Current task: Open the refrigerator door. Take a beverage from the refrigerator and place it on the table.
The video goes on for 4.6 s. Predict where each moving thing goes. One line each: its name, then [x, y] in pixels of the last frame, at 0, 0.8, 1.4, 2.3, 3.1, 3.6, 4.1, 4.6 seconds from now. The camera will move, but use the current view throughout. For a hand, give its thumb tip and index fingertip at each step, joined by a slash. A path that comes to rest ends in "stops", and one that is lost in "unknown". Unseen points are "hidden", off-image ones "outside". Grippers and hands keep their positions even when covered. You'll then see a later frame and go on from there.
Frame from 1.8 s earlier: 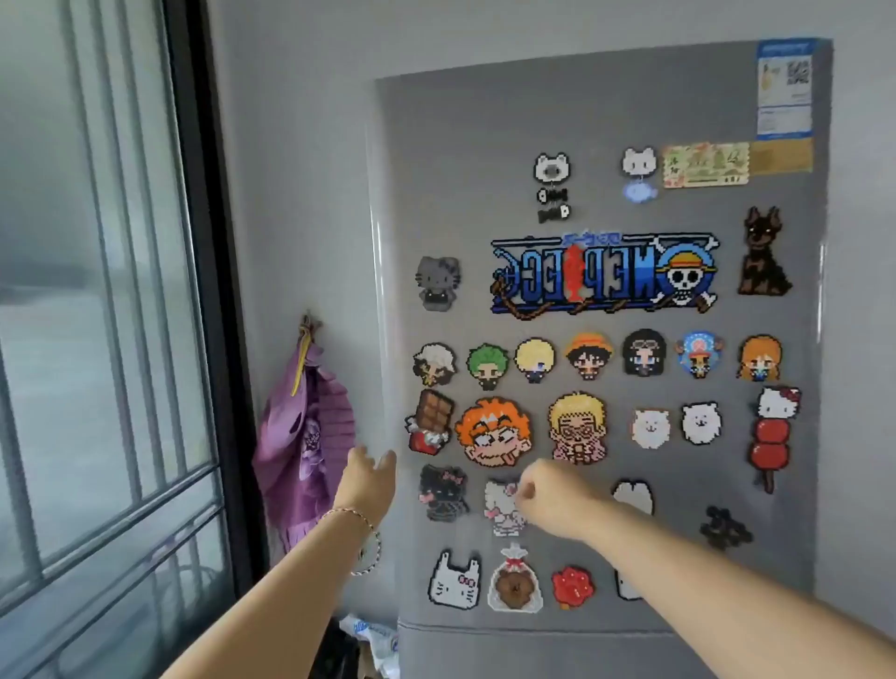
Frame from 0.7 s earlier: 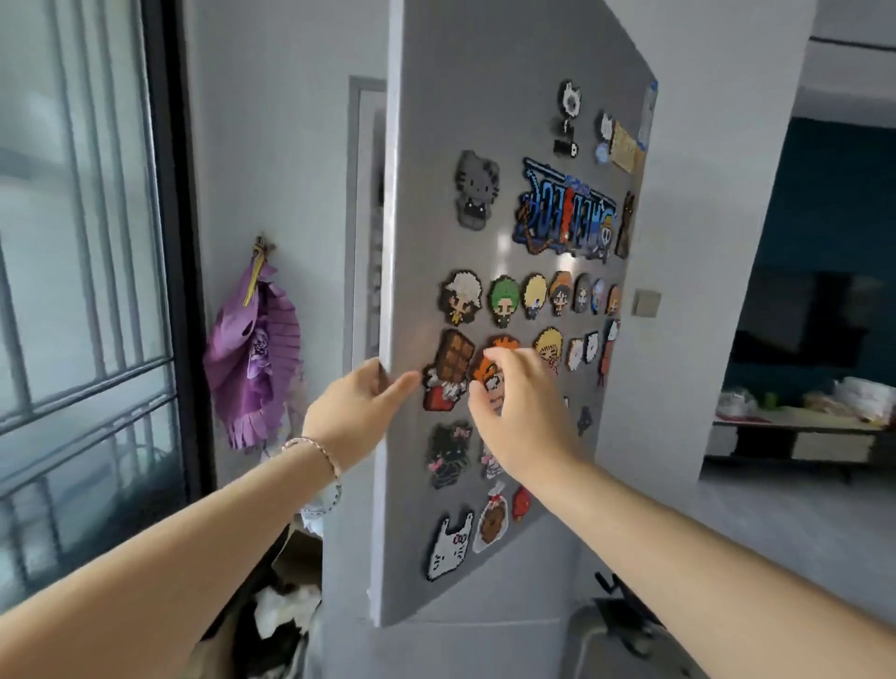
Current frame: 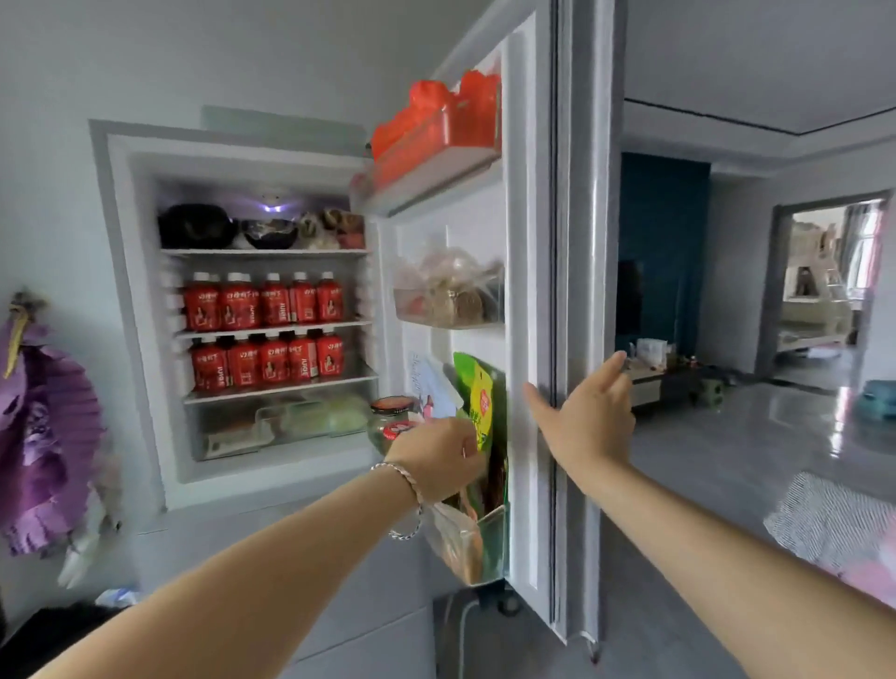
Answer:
gray refrigerator door with magnets: [483, 315] [554, 317] [554, 317] hidden hidden hidden hidden hidden
red juice bottle with white cap: [203, 304] [203, 304] [203, 304] [221, 306] [230, 307] [225, 313] [207, 312] [129, 437]
red juice bottle with white cap: [239, 304] [239, 304] [239, 304] [255, 296] [269, 295] [263, 300] [249, 295] [196, 384]
red juice bottle with white cap: [302, 300] [302, 300] [302, 300] [302, 300] [313, 299] [314, 299] [289, 294] [241, 367]
left hand: [481, 446]/[469, 459] [390, 399]/[385, 409] [254, 311]/[257, 313] [258, 277]/[238, 269] [273, 284]/[260, 278] [274, 299]/[265, 288] [259, 294]/[241, 284] [205, 347]/[167, 358]
right hand: [525, 380]/[624, 349] [422, 368]/[408, 380] [303, 322]/[302, 331] [242, 305]/[252, 281] [289, 273]/[295, 255] [296, 271]/[313, 266] [277, 281]/[284, 278] [203, 335]/[206, 329]

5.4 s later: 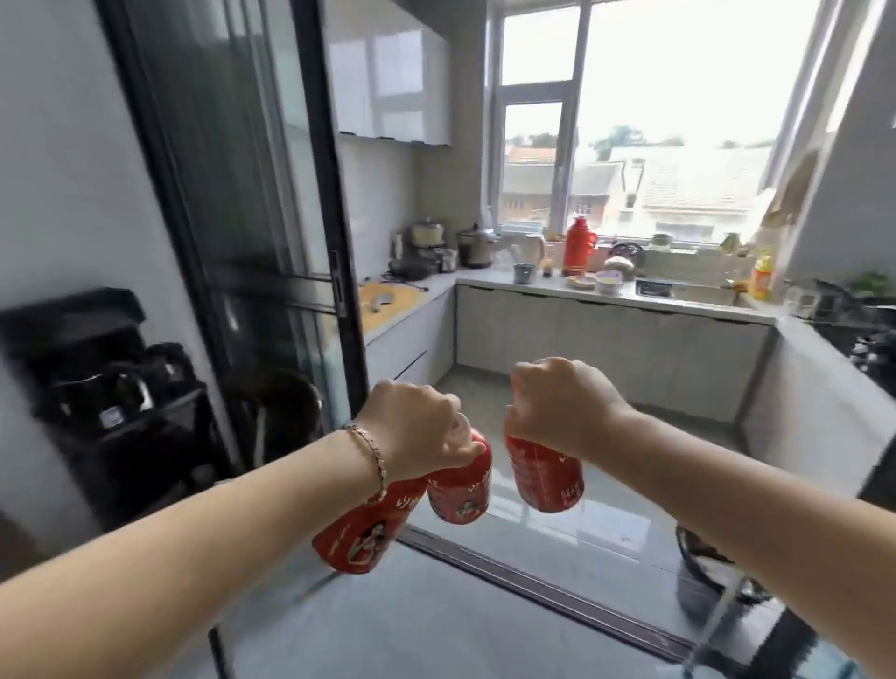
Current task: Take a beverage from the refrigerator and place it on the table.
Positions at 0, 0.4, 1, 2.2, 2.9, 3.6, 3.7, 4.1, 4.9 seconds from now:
red juice bottle with white cap: [370, 518] outside outside outside outside outside outside outside outside
red juice bottle with white cap: [459, 473] [107, 501] outside outside outside outside outside outside outside
red juice bottle with white cap: [543, 462] [187, 468] outside outside outside outside outside outside outside
left hand: [489, 438]/[451, 413] [123, 457]/[67, 467] outside outside outside outside outside outside outside
right hand: [501, 395]/[514, 379] [139, 426]/[162, 422] outside outside outside outside outside outside outside

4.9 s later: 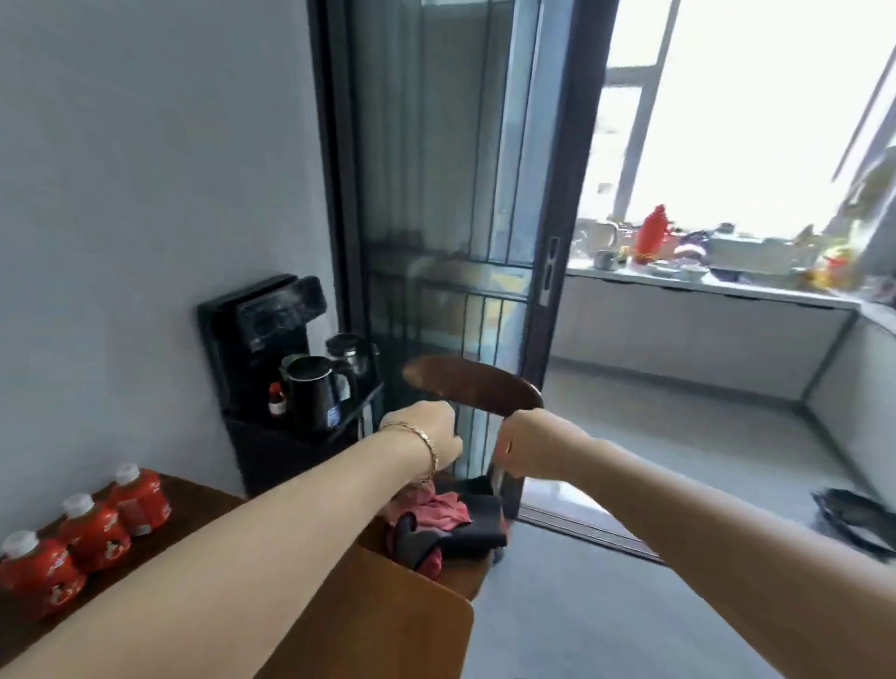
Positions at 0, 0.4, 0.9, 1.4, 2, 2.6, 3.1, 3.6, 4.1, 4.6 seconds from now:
left hand: [456, 432]/[446, 431] outside outside unknown
right hand: [495, 450]/[501, 455] outside unknown

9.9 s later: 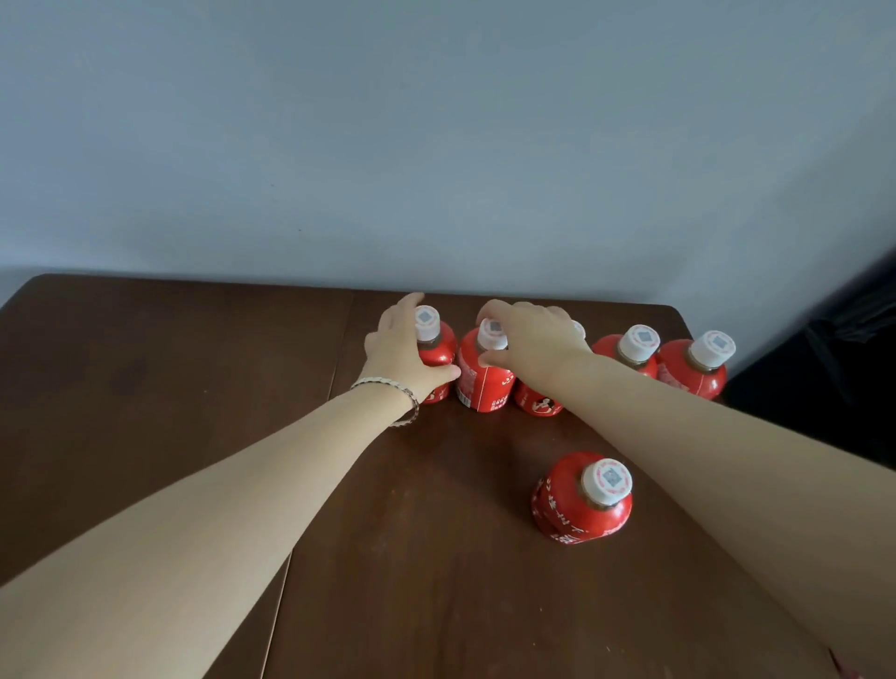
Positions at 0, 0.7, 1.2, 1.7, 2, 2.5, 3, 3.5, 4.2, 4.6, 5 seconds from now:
red juice bottle with white cap: [582, 498] [582, 498] [467, 477] [420, 430] [421, 430] [408, 419] [408, 419] hidden hidden hidden hidden
left hand: [455, 366]/[424, 296] [454, 379]/[426, 326] [416, 430]/[417, 414] [444, 414]/[427, 391] [444, 419]/[416, 390] [478, 579]/[447, 563] unknown
right hand: [479, 353]/[481, 318] [509, 436]/[543, 368] [437, 459]/[474, 424] [436, 459]/[444, 427] [492, 502]/[475, 479] [587, 615]/[575, 582] unknown

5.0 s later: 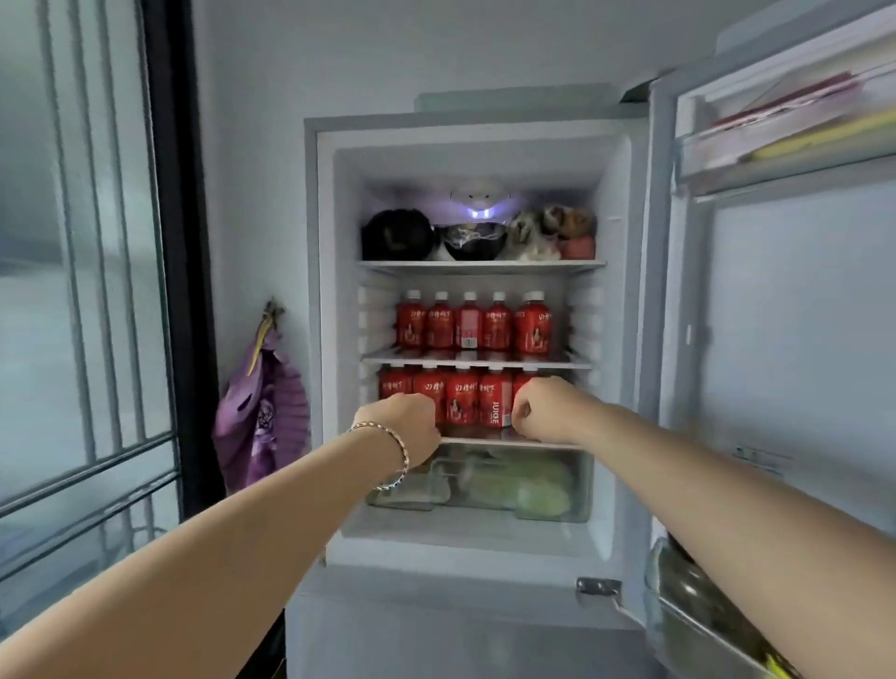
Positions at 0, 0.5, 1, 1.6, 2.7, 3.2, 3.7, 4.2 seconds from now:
red juice bottle with white cap: [533, 325] [533, 325] [520, 324] [457, 327] [455, 327] [447, 319] [415, 351] [221, 636]
red juice bottle with white cap: [497, 323] [497, 323] [497, 323] [497, 323] [494, 325] [488, 323] [450, 344] [295, 558]
red juice bottle with white cap: hidden [519, 314] [519, 314] [529, 324] [537, 333] [528, 336] [508, 364] [386, 535]
left hand: [424, 420]/[420, 427] [451, 334]/[455, 337] [488, 303]/[485, 302] [468, 292]/[463, 296] [465, 292]/[461, 295] [450, 285]/[446, 294] [424, 297]/[420, 306] [223, 513]/[213, 527]
right hand: [521, 423]/[516, 435] [507, 329]/[515, 316] [498, 321]/[523, 313] [497, 291]/[508, 276] [484, 296]/[504, 299] [477, 305]/[498, 308] [434, 305]/[458, 316] [258, 510]/[292, 510]

